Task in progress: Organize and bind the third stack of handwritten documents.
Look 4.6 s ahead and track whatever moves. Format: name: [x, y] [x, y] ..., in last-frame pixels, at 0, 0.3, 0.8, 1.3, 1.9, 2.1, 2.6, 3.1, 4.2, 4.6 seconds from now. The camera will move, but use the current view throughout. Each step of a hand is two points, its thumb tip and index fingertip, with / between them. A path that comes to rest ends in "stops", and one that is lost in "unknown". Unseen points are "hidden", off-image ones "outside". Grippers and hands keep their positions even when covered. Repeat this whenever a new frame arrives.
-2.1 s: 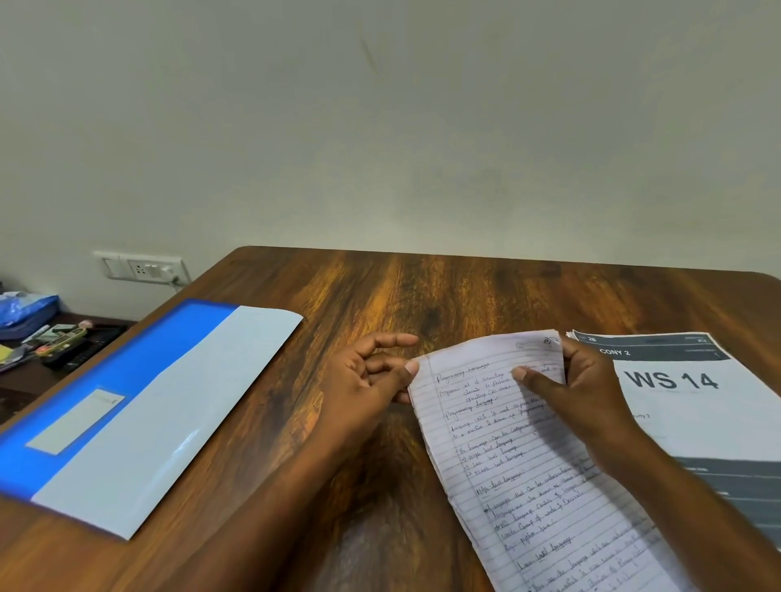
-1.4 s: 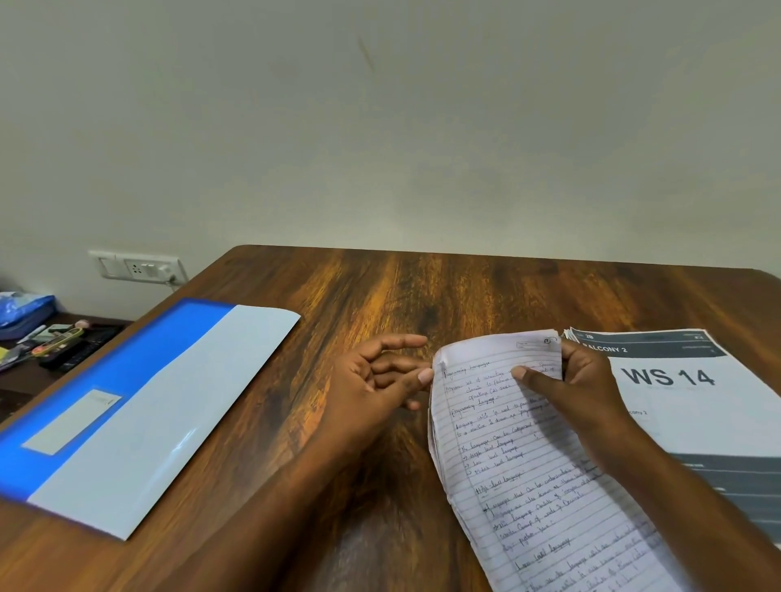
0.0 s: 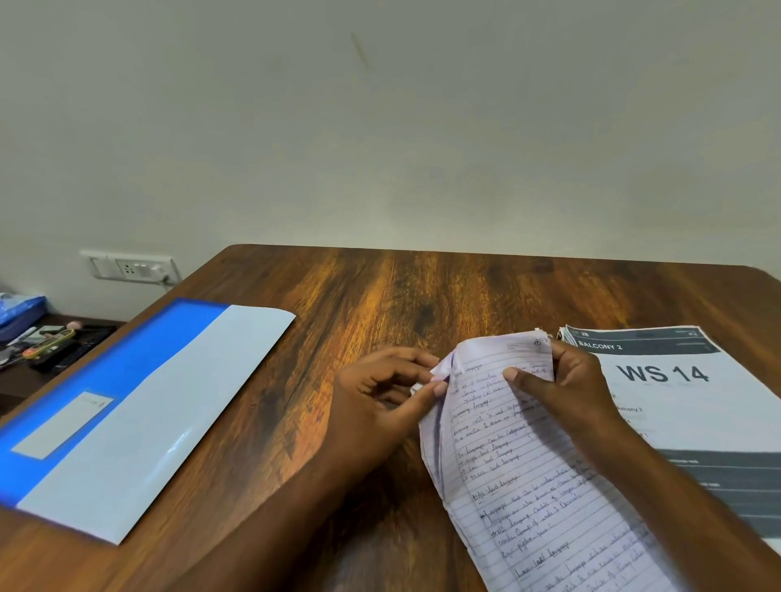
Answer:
handwritten lined paper stack: [535, 476] [533, 475] [533, 473] [508, 465] [493, 462] [492, 462] [488, 472] [486, 477] [476, 459] [476, 458]
left hand: [439, 382]/[432, 377] [433, 379]/[426, 362] [428, 372]/[425, 363] [426, 375]/[409, 334] [417, 382]/[408, 348] [418, 384]/[410, 349] [421, 387]/[412, 351] [422, 388]/[412, 353] [390, 344]/[386, 332] [381, 344]/[378, 337]
right hand: [506, 372]/[512, 346] [506, 371]/[512, 346] [508, 372]/[514, 347] [512, 365]/[514, 341] [533, 343]/[548, 318] [538, 337]/[551, 323] [550, 331]/[553, 320] [556, 329]/[556, 318] [498, 378]/[494, 356] [497, 380]/[493, 357]

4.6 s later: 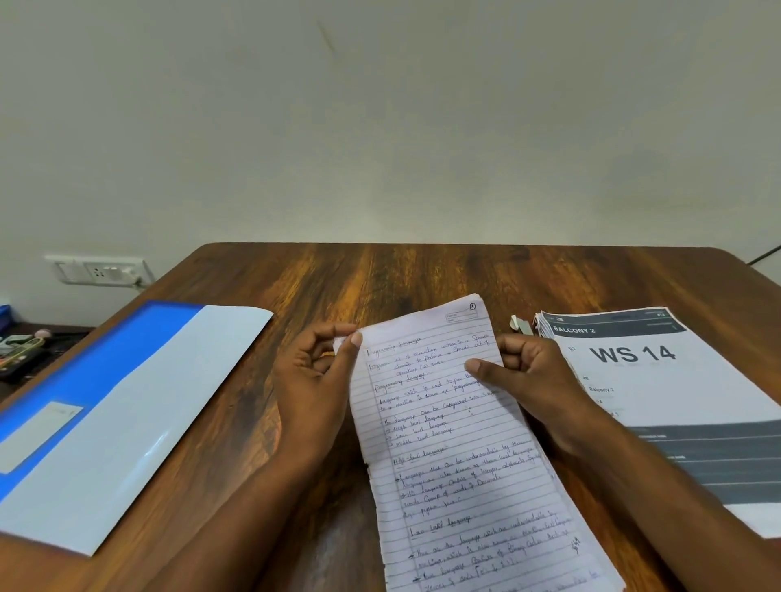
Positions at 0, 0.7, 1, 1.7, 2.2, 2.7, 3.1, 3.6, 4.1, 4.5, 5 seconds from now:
handwritten lined paper stack: [454, 446] [413, 429] [374, 405] [367, 398] [401, 400] [396, 382] [397, 378] [398, 378] [397, 379] [398, 379] [397, 371]
left hand: [357, 338]/[354, 331] [297, 324]/[298, 316] [251, 323]/[249, 316] [250, 324]/[247, 317] [306, 328]/[281, 319] [443, 521]/[456, 442] [441, 460]/[440, 435] [424, 442]/[431, 431] [427, 442]/[432, 437] [426, 446]/[432, 437] [442, 433]/[448, 418]
right hand: [473, 368]/[469, 346] [466, 394]/[462, 382] [488, 424]/[469, 398] [496, 422]/[472, 398] [521, 391]/[502, 385] stops

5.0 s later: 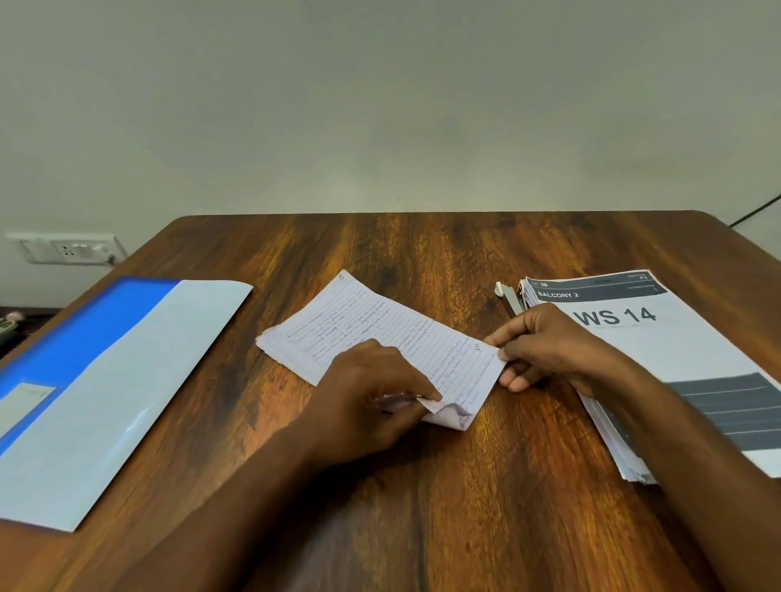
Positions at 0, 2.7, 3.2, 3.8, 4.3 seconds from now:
handwritten lined paper stack: [381, 339] [448, 397] [430, 356] [431, 260] [464, 247]
left hand: [425, 398]/[431, 384] [390, 352]/[405, 342] [391, 348]/[397, 328] [385, 327]/[396, 310] [402, 360]/[395, 337]
right hand: [506, 356]/[489, 352] [480, 339]/[482, 330] [448, 319]/[455, 301] [455, 307]/[465, 283] [471, 295]/[478, 273]

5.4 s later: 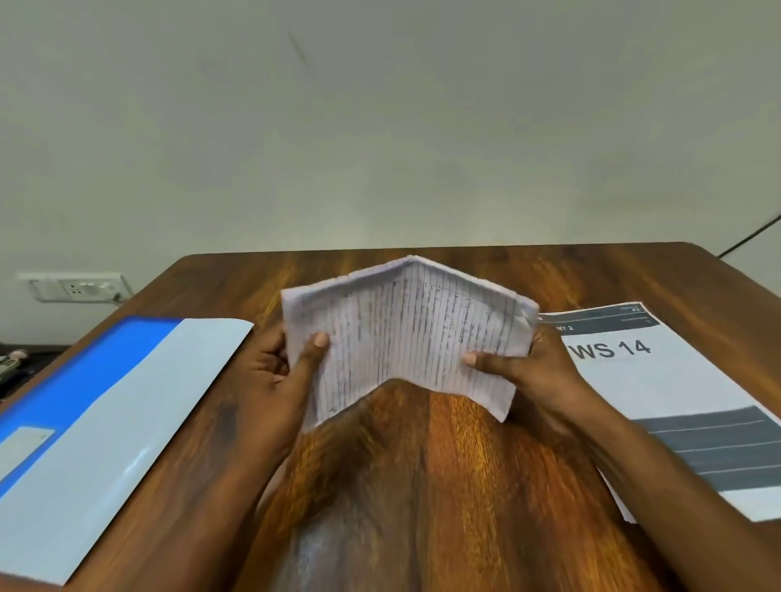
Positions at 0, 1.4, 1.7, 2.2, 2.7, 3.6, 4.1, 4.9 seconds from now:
handwritten lined paper stack: [411, 330] [382, 374] [368, 366] [361, 382] [360, 385] [343, 389] stops
small metal stapler: [506, 331] [506, 331] [506, 331] [506, 331] [512, 338] [513, 367] [505, 360] [492, 402]
left hand: [326, 339]/[324, 328] [319, 388]/[270, 342] [432, 405]/[406, 350] [460, 392]/[461, 387] [461, 397]/[464, 390] [452, 382]/[452, 378] [446, 384]/[444, 383] [448, 398]/[443, 399]
right hand: [467, 361]/[473, 327] [475, 386]/[487, 378] [471, 385]/[482, 376] [474, 383]/[480, 378] [498, 348]/[520, 330] [487, 371]/[522, 356] [483, 352]/[497, 345] [452, 370]/[463, 398]

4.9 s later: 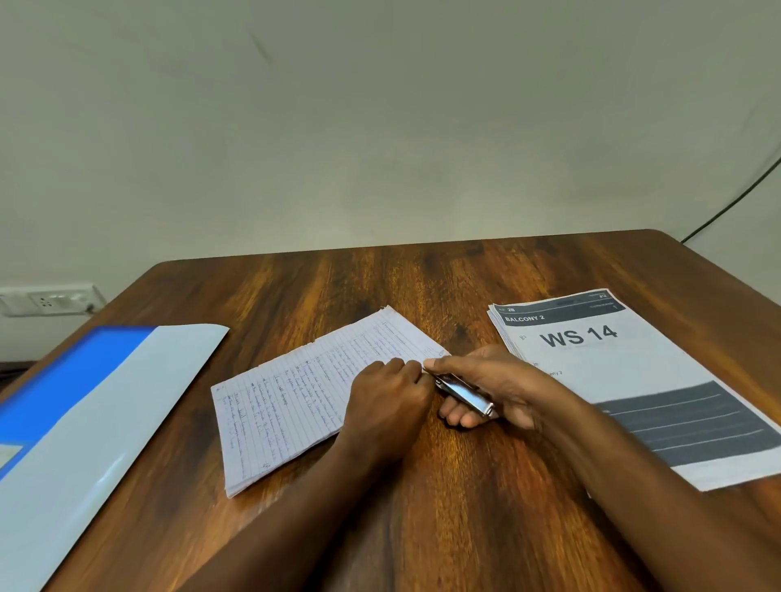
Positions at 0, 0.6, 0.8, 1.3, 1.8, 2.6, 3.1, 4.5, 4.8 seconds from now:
handwritten lined paper stack: [317, 391] [322, 394] [322, 394] [321, 396] [323, 396] [317, 401] [316, 400] [406, 391] [440, 346]
small metal stapler: [464, 392] [471, 380] [472, 379] [472, 379] [470, 378] [487, 367] [485, 396] stops
left hand: [422, 391]/[417, 391] [428, 396]/[422, 393] [428, 394]/[422, 389] [429, 391]/[424, 390] [429, 395]/[423, 394] [421, 394]/[417, 389] [420, 392]/[416, 389] [367, 356]/[369, 344] [372, 338]/[368, 327]
right hand: [424, 362]/[436, 389] [438, 352]/[441, 377] [440, 349]/[442, 377] [439, 350]/[441, 373] [437, 344]/[439, 371] [458, 332]/[469, 354] [449, 370]/[488, 362] [484, 304]/[482, 301] [475, 333]/[474, 338]

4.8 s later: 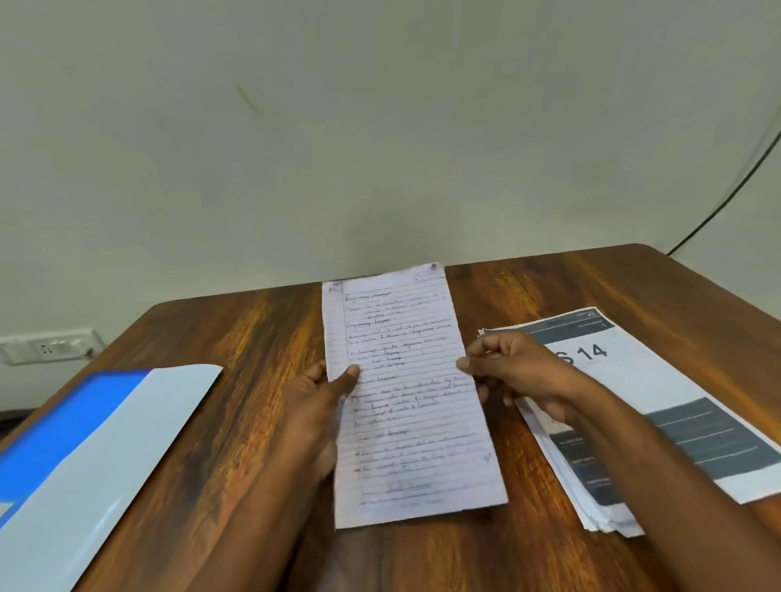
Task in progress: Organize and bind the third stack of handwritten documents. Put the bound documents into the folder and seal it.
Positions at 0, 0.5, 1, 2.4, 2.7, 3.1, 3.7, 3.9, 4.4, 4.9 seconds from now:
handwritten lined paper stack: [405, 391] [575, 382] [626, 414] [537, 424] stops
small metal stapler: [474, 420] [474, 420] [474, 420] [474, 420] [474, 420] [474, 420] [474, 420] [474, 420] [473, 407] [472, 394]
blue and white folder: [79, 470] [79, 470] [79, 470] [79, 470] [79, 470] outside [179, 476] [224, 469] [271, 471] [270, 472]
left hand: [360, 373]/[357, 362] [489, 371]/[483, 363] [529, 384]/[509, 364] [328, 396]/[296, 357] [217, 437]/[158, 405] [207, 444]/[162, 434] [343, 451]/[320, 414] [384, 450]/[363, 419] [335, 419]/[299, 413] [323, 422]/[297, 424]
right hand: [461, 363]/[461, 368] [586, 327]/[589, 337] [623, 348]/[654, 349] [443, 365]/[458, 353] [309, 438]/[319, 409] [252, 469]/[263, 447] [346, 435]/[354, 403] [373, 425]/[383, 393] [409, 408]/[417, 385] [459, 401]/[481, 367]

